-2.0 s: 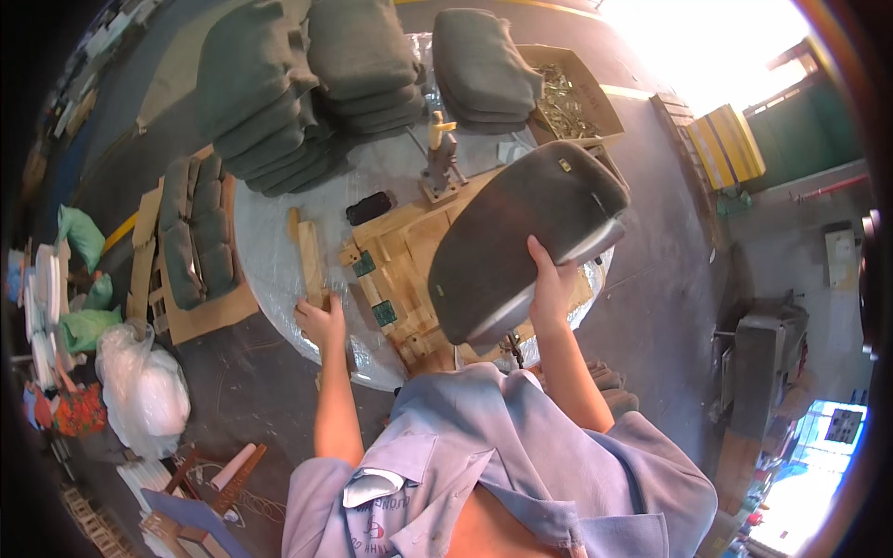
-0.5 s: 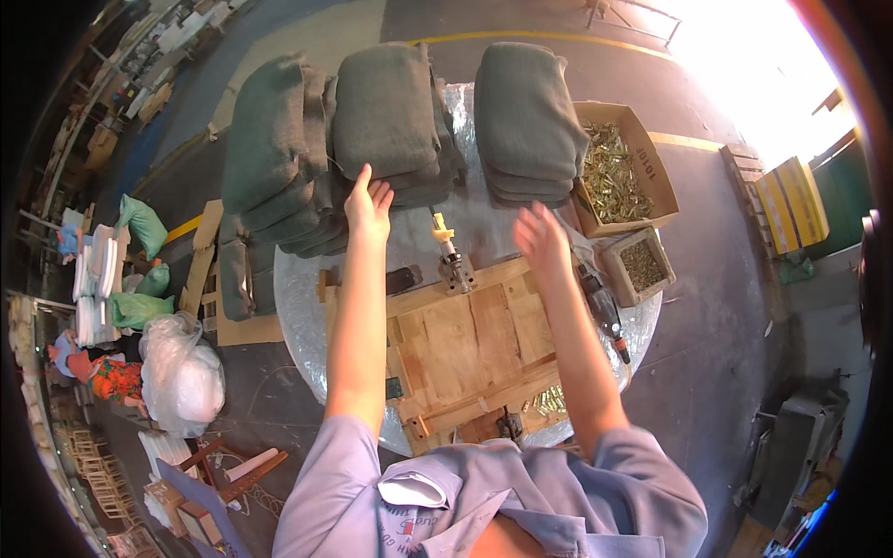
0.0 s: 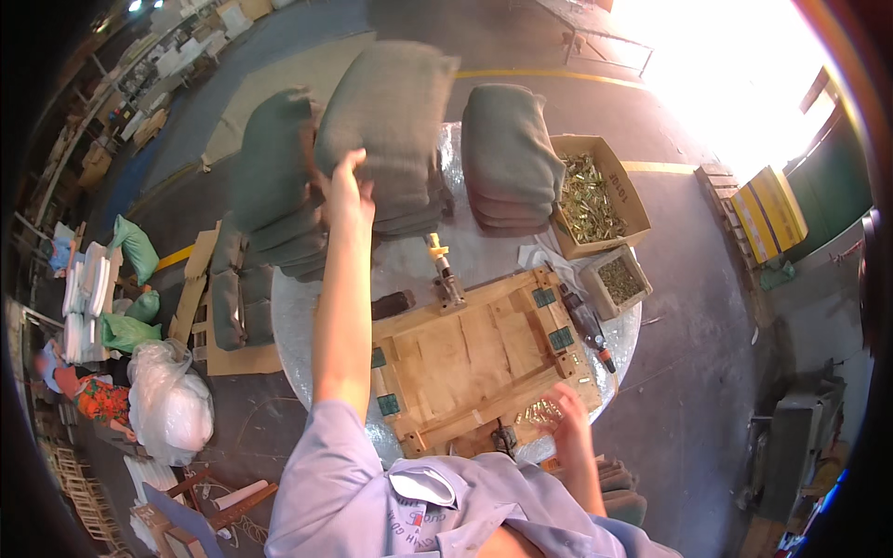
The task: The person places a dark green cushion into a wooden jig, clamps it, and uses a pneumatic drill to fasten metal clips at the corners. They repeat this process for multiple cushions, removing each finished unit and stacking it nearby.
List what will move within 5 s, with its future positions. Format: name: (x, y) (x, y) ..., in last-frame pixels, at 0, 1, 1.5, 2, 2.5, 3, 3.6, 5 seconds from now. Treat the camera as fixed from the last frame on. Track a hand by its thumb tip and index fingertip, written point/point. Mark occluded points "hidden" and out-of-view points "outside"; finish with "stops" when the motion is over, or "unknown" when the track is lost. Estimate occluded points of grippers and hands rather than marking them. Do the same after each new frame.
dark green cushion: (386, 114) (491, 396) (502, 389) (533, 376) (487, 347) (488, 344) (485, 348) (477, 354)
wooden jig flap with green hinge: (554, 318) (554, 318) (554, 318) (554, 318) (554, 318) (554, 318) (544, 301) (555, 303)
left hand: (358, 155)/(341, 155) (548, 401)/(546, 365) (504, 403)/(507, 380) (402, 419)/(396, 410) (491, 368)/(480, 346) (555, 320)/(548, 319) (494, 312)/(472, 290) (526, 328)/(517, 302)
right hand: (563, 400)/(556, 385) (537, 371)/(555, 321) (606, 447)/(568, 417) (584, 393)/(570, 381) (503, 374)/(493, 370) (551, 368)/(546, 350) (539, 321)/(545, 314) (549, 321)/(562, 327)

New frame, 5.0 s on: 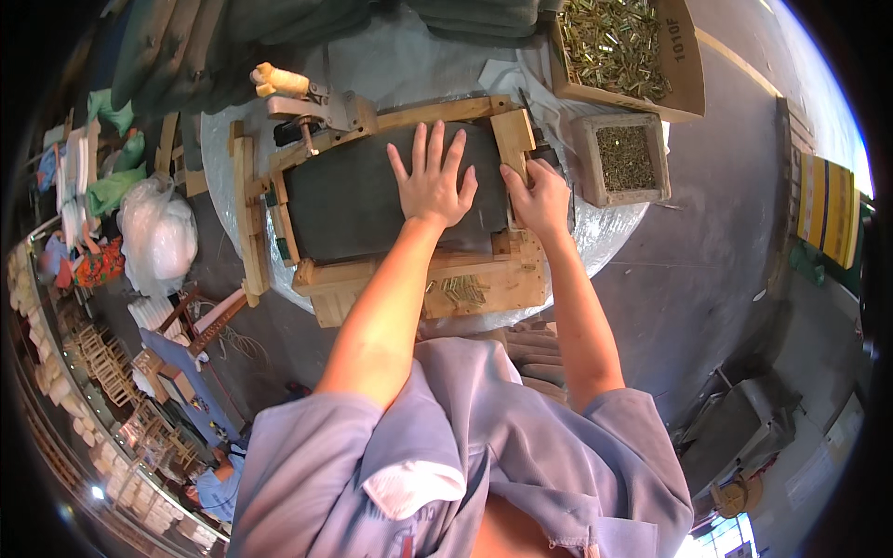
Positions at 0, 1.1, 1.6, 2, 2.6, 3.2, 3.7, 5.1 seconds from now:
dark green cushion: (395, 193) (372, 208) stops
long wooden press bar: (248, 216) (248, 216) (248, 216) (248, 216) (248, 216) (248, 216) (248, 216) (245, 196)
small toggle clamp with red handle: (412, 304) (412, 304) (412, 304) (421, 302) (430, 293) (416, 306) (386, 288) (410, 300)
wooden jig flap with green hinge: (515, 151) hidden hidden (486, 181) stops
left hand: (469, 171)/(461, 132) (317, 156)/(305, 132) (318, 140)/(309, 120) (403, 274)/(399, 253) (399, 282)/(403, 253) (403, 258)/(400, 228) (348, 247)/(346, 216) (276, 201)/(258, 192)
right hand: (503, 170)/(523, 183) (449, 117)/(450, 99) (447, 119)/(452, 99) (430, 330)/(441, 320) (427, 321)/(441, 311) (419, 335)/(432, 329) (400, 256)/(410, 260) (411, 302)/(427, 277)

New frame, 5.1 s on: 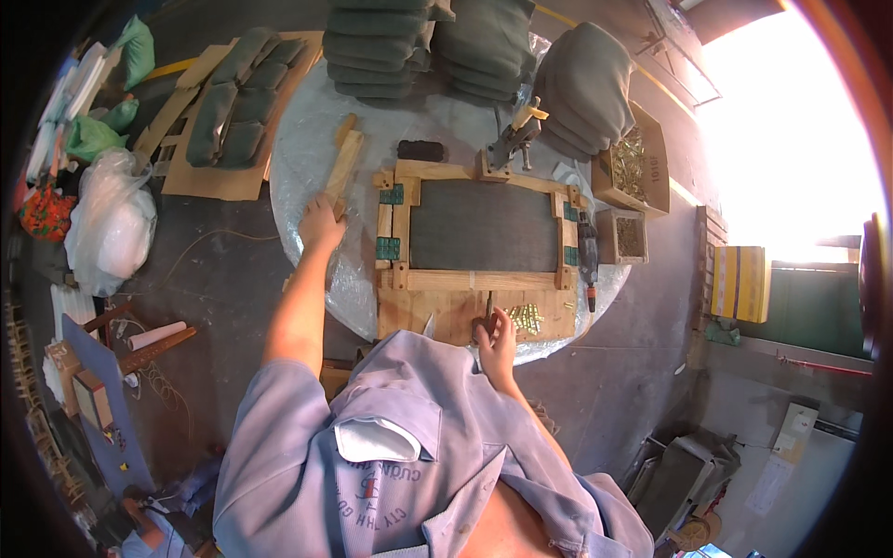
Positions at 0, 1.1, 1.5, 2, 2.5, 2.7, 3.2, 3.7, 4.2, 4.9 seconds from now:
long wooden press bar: (336, 188) (490, 192) (493, 184) (491, 195) (488, 197) (490, 199) (492, 202) (495, 200) (492, 201) (485, 194)
large toggle clamp with yellow handle: (513, 139) (513, 139) (513, 139) (513, 139) (513, 139) (510, 140) (517, 153) (512, 153) (507, 153) (509, 161)
left hand: (346, 212)/(326, 197) (506, 187)/(483, 187) (512, 185)/(496, 155) (496, 213)/(475, 191) (499, 215)/(478, 198) (500, 215)/(480, 197) (502, 219)/(482, 202) (504, 216)/(482, 200) (498, 215)/(479, 200) (368, 207)/(362, 216)
right hand: (479, 329)/(497, 308) (511, 322)/(517, 311) (503, 310)/(510, 300) (495, 318)/(500, 308) (537, 186)/(540, 177) (540, 114)/(551, 106) (508, 80)/(508, 85) (496, 89)/(495, 110) (494, 100)/(496, 114) (578, 227)/(578, 227)

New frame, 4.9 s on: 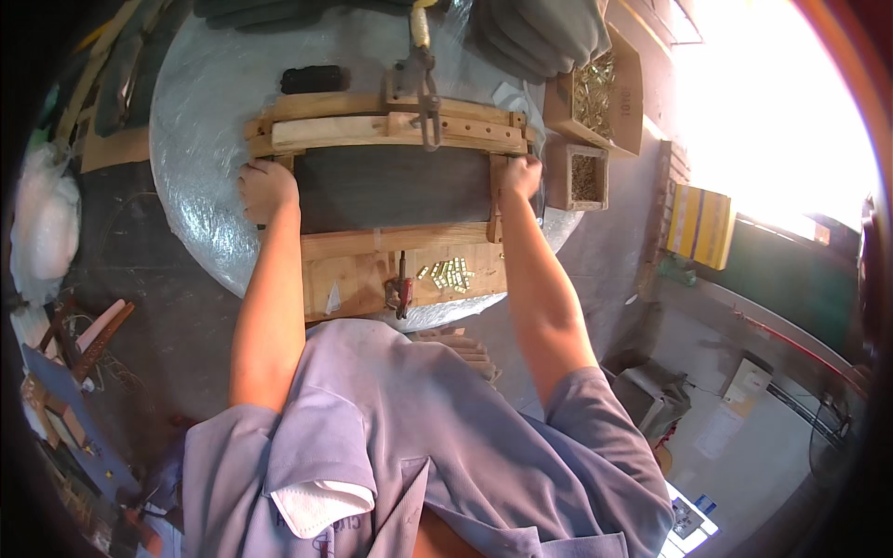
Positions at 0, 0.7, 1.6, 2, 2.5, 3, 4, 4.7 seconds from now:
wooden jig flap with green hinge: (282, 184) (262, 184) (275, 193) stops
small brass metal clip: hidden hidden hidden (470, 257) (462, 255) (371, 183) (303, 171) (302, 173)
left hand: (253, 163)/(253, 170) (246, 167)/(237, 176) (259, 257)/(242, 263) (268, 254)/(255, 259) (277, 256)/(259, 257) stops
right hand: (523, 160)/(525, 159) (518, 154)/(518, 153) (455, 263)/(455, 261) (466, 260)/(471, 259) (463, 259)/(469, 256) (381, 187)/(385, 185) (314, 178)/(320, 169) (309, 181)/(322, 176)

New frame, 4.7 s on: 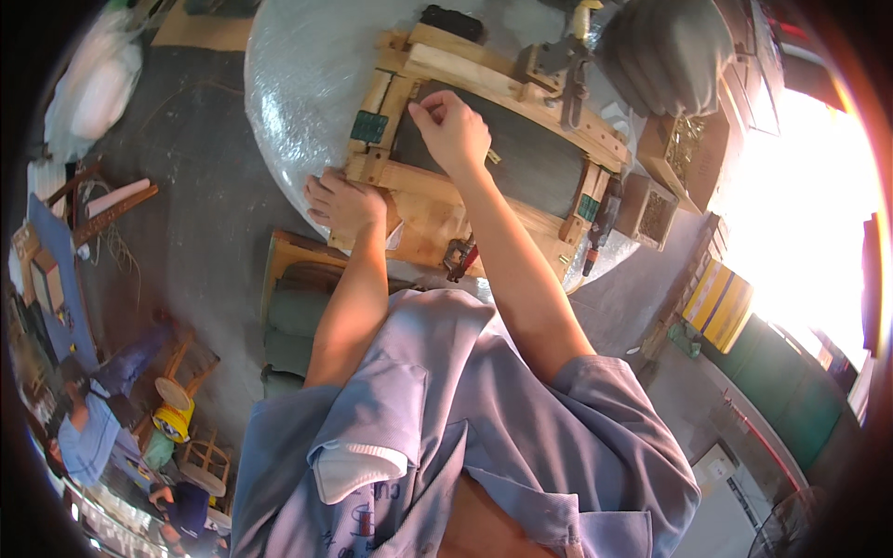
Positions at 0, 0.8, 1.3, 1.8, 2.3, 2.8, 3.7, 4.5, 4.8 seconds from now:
black pneumatic drill with yellow hose: (604, 220) (604, 220) (604, 220) (606, 205) (597, 225) (562, 326) (677, 270) (668, 320) (659, 325)
small brass metal clip: (493, 156) (587, 164) (587, 168) (593, 172) stops
left hand: (349, 180)/(329, 171) (338, 181)/(318, 172) (332, 182)/(311, 172) (329, 173)/(309, 169) (354, 182)/(342, 172) (576, 304)/(559, 301) (482, 242)/(474, 251) (618, 193)/(605, 207) (605, 186)/(581, 209)
right hand: (421, 110)/(433, 112) (585, 166)/(592, 178) (578, 173)/(583, 179) (595, 211)/(615, 207) (583, 225)/(596, 223) (548, 341)/(577, 331) (676, 250)/(686, 256) (674, 322)/(682, 310) (666, 326)/(672, 305)

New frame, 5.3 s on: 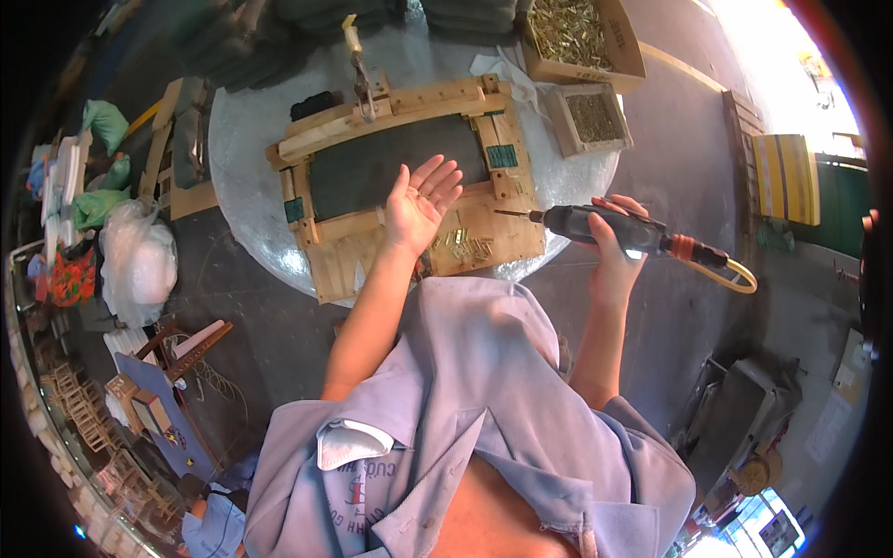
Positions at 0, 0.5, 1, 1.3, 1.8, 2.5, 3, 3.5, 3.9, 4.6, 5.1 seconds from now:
black pneumatic drill with yellow hose: (607, 229) (575, 250) (582, 241) (579, 241) (583, 239) (587, 205) (559, 131) (538, 126) stops
left hand: (402, 165)/(440, 159) (411, 195)/(417, 204) (462, 209)/(466, 217) (453, 208)/(464, 210) (445, 209)/(449, 208) (446, 186)/(454, 196) (462, 155)/(474, 133) (461, 158)/(476, 129) (466, 158)/(478, 129) stops
right hand: (592, 217)/(614, 196) (548, 243)/(568, 223) (558, 233)/(583, 210) (559, 235)/(585, 209) (566, 232)/(590, 207) (579, 199)/(595, 177) (529, 127)/(555, 106) (508, 125)/(530, 102) stops

